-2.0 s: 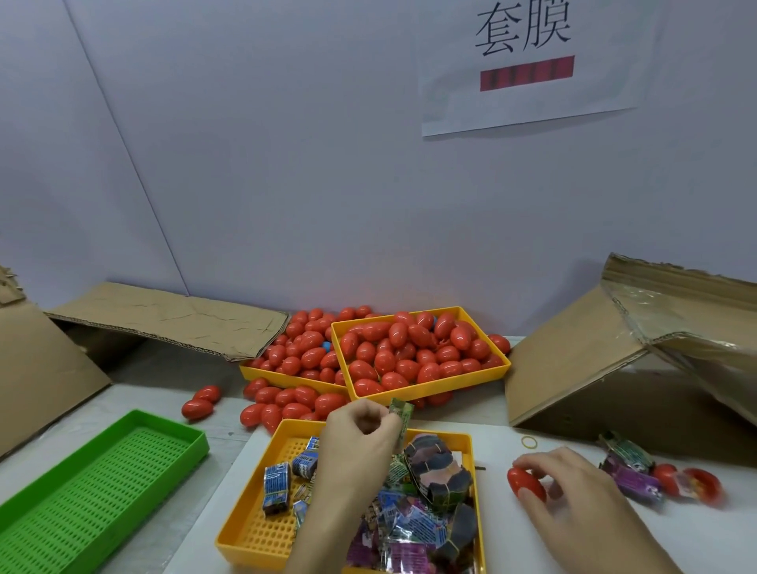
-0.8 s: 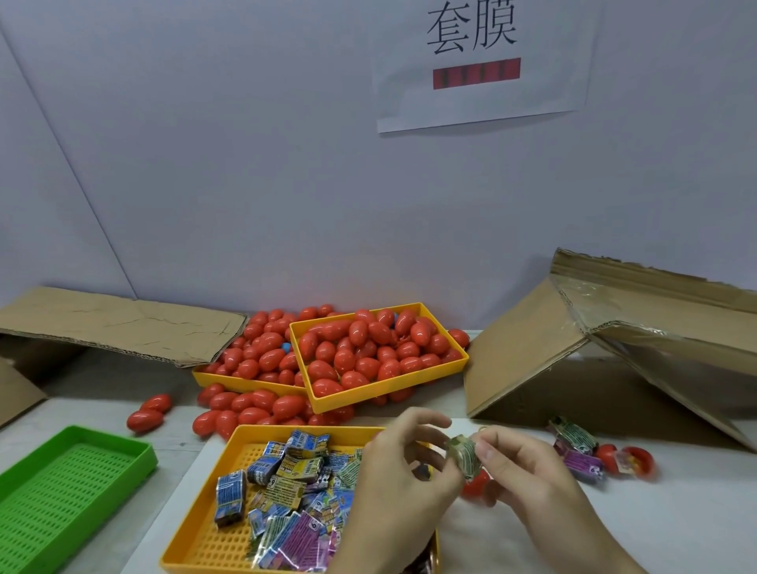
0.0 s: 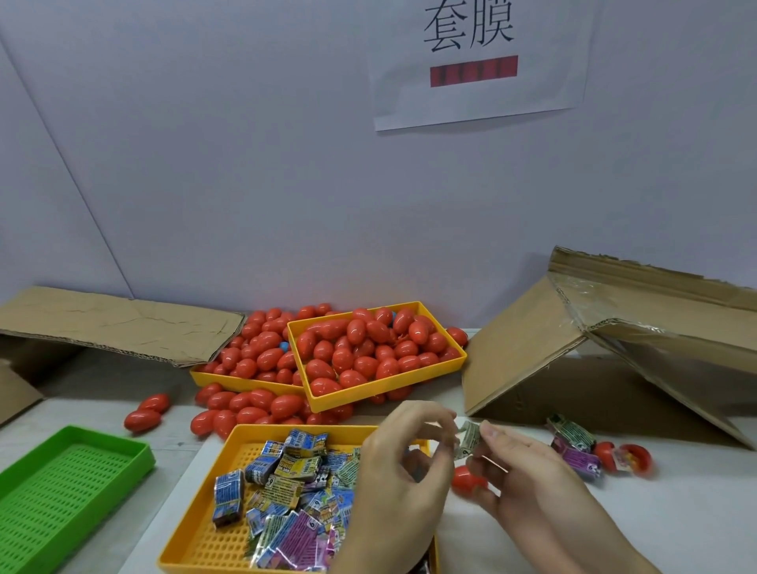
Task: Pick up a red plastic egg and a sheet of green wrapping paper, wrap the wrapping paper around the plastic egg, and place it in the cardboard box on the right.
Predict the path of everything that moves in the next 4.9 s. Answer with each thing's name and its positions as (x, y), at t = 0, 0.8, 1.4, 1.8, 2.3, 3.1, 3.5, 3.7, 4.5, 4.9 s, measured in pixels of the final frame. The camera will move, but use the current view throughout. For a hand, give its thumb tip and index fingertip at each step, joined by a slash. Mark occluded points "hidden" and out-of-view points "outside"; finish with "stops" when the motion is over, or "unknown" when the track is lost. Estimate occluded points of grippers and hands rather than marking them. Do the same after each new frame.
green printed wrapper sleeve: (467, 438) (448, 436) (465, 430) (487, 423) (503, 456) (508, 461) (492, 463) (495, 464) (478, 489) (490, 486)
left hand: (451, 442)/(465, 429) (445, 425)/(443, 436) (462, 432)/(467, 429) (499, 444)/(497, 423) (510, 473)/(502, 449) (487, 472)/(479, 468) (506, 475)/(495, 445) (494, 469)/(479, 467) (475, 483)/(466, 493) (478, 480)/(483, 489)
right hand: (477, 438)/(452, 441) (459, 464)/(444, 447) (474, 437)/(463, 443) (497, 427)/(472, 425) (503, 437)/(485, 470) (511, 438)/(490, 466) (494, 437)/(471, 470) (500, 436)/(477, 461) (471, 470)/(465, 475) (491, 458)/(488, 479)

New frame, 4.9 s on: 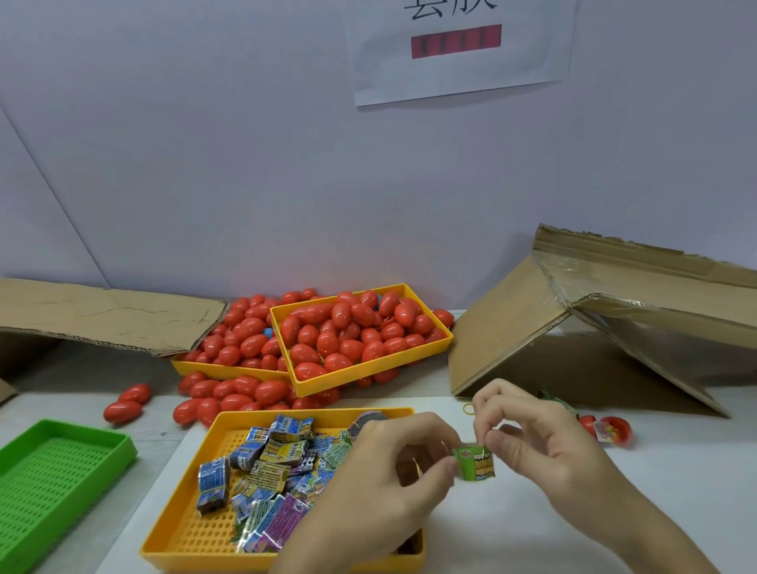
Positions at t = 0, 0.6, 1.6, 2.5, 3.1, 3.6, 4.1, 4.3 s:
red plastic egg: hidden hidden (479, 421) (449, 399) (461, 402) (461, 403) (462, 407) (452, 412)
green printed wrapper sleeve: (474, 462) (471, 462) (519, 391) (499, 378) (492, 385) (495, 395) (488, 391) (498, 391)
left hand: (462, 455)/(467, 465) (461, 447)/(467, 465) (494, 428)/(489, 392) (445, 392)/(461, 379) (465, 407)/(466, 391) (463, 403)/(461, 390) (466, 404)/(459, 393) (467, 410)/(467, 396)
right hand: (475, 434)/(472, 454) (466, 447)/(459, 451) (538, 384)/(521, 406) (523, 379)/(491, 386) (502, 392)/(481, 396) (493, 384)/(480, 406) (497, 405)/(484, 409) (492, 395)/(490, 413)

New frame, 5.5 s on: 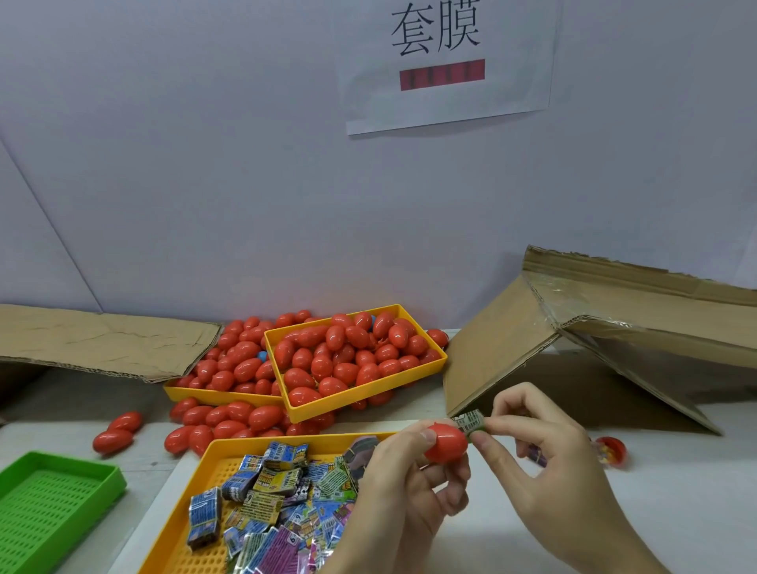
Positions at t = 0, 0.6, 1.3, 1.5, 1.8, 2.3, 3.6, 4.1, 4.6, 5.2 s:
red plastic egg: (444, 443) (443, 439) (436, 432) (436, 430) (443, 422) (449, 429) (450, 431) (447, 431) (450, 426) (452, 424)
left hand: (455, 452)/(466, 440) (440, 443)/(457, 434) (442, 424)/(446, 416) (436, 426)/(442, 413) (450, 424)/(443, 406) (456, 438)/(449, 408) (463, 443)/(458, 410) (456, 435)/(462, 410) (458, 433)/(455, 404) (456, 438)/(450, 413)
right hand: (468, 443)/(470, 437) (474, 443)/(466, 411) (487, 430)/(470, 405) (485, 434)/(469, 407) (484, 429)/(468, 403) (486, 434)/(473, 407) (488, 437)/(472, 403) (485, 437)/(469, 405) (474, 437)/(466, 392) (463, 450)/(457, 410)

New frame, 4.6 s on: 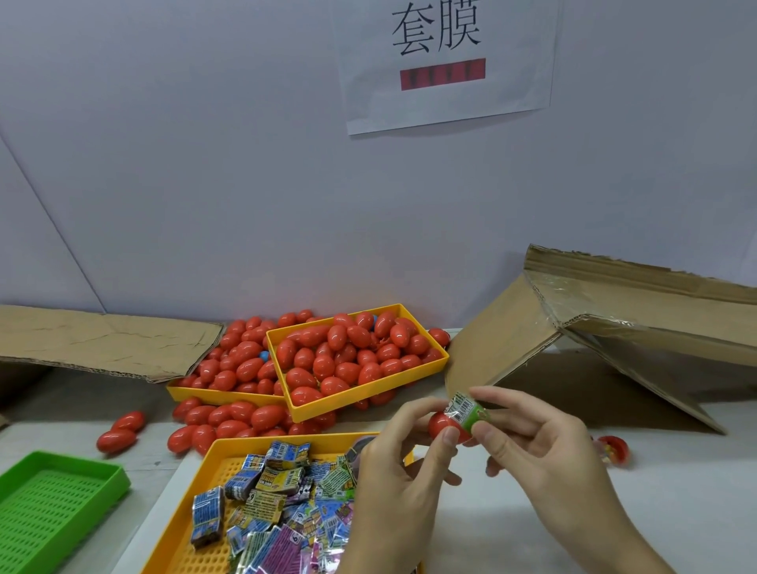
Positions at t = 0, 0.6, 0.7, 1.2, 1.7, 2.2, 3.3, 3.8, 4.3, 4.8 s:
red plastic egg: (452, 425) (454, 423) (456, 423) (456, 422) (459, 429) (461, 428) (469, 436) (461, 433) (458, 430) (466, 442)
green printed wrapper sleeve: (466, 414) (468, 421) (470, 422) (471, 418) (474, 425) (469, 422) (482, 427) (475, 424) (473, 426) (483, 442)
left hand: (460, 432)/(457, 403) (458, 437)/(452, 413) (461, 438)/(454, 412) (465, 443)/(456, 410) (471, 447)/(471, 417) (469, 441)/(460, 406) (498, 470)/(487, 424) (504, 453)/(482, 423) (474, 455)/(462, 425) (479, 467)/(468, 436)
right hand: (476, 436)/(468, 391) (465, 449)/(459, 409) (465, 447)/(460, 409) (472, 446)/(463, 405) (470, 449)/(462, 408) (472, 453)/(465, 408) (484, 446)/(467, 404) (474, 443)/(457, 409) (471, 449)/(458, 415) (473, 462)/(455, 426)

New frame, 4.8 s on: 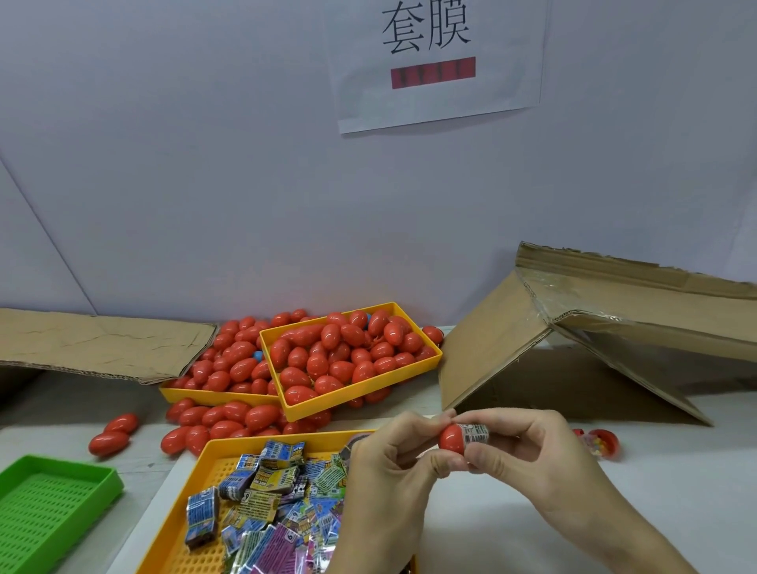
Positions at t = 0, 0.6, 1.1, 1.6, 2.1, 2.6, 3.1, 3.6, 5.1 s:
red plastic egg: (458, 438) (436, 406) (452, 426) (451, 430) (450, 432) (455, 433) (458, 426) (458, 426) (448, 431)
green printed wrapper sleeve: (474, 437) (434, 405) (454, 420) (449, 425) (452, 427) (453, 428) (455, 424) (454, 426) (445, 432)
left hand: (471, 461)/(460, 431) (427, 415)/(445, 409) (460, 418)/(472, 423) (464, 428)/(473, 423) (482, 441)/(478, 445) (469, 421)/(478, 416) (459, 427)/(475, 413) (474, 415)/(471, 415) (475, 422)/(460, 426)
right hand: (465, 457)/(447, 422) (437, 439)/(454, 394) (438, 461)/(451, 400) (435, 468)/(444, 405) (437, 465)/(452, 406) (434, 464)/(445, 403) (438, 458)/(448, 395) (438, 456)/(446, 395) (433, 466)/(441, 407)

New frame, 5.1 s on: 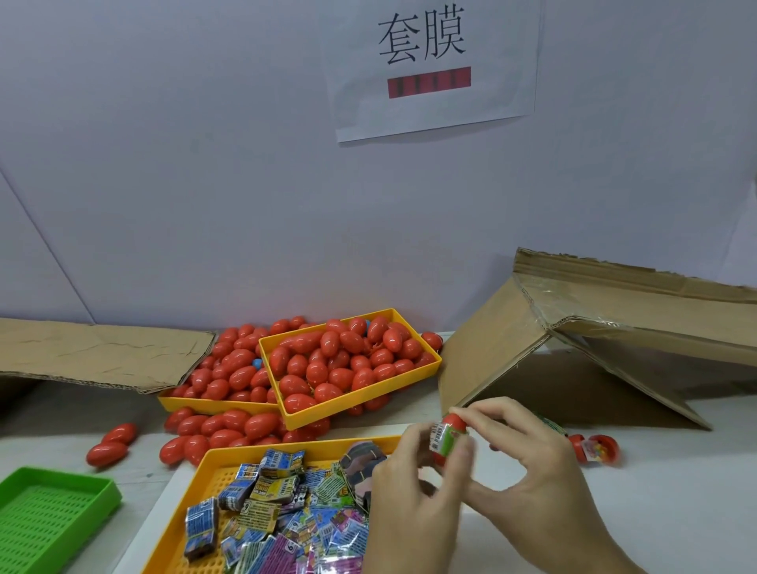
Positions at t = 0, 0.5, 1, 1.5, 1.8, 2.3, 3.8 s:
red plastic egg: (448, 439) (449, 445) (450, 452) (462, 444) (453, 448) (460, 451) (444, 354)
green printed wrapper sleeve: (445, 440) (447, 449) (450, 458) (460, 449) (447, 453) (461, 459) (444, 351)

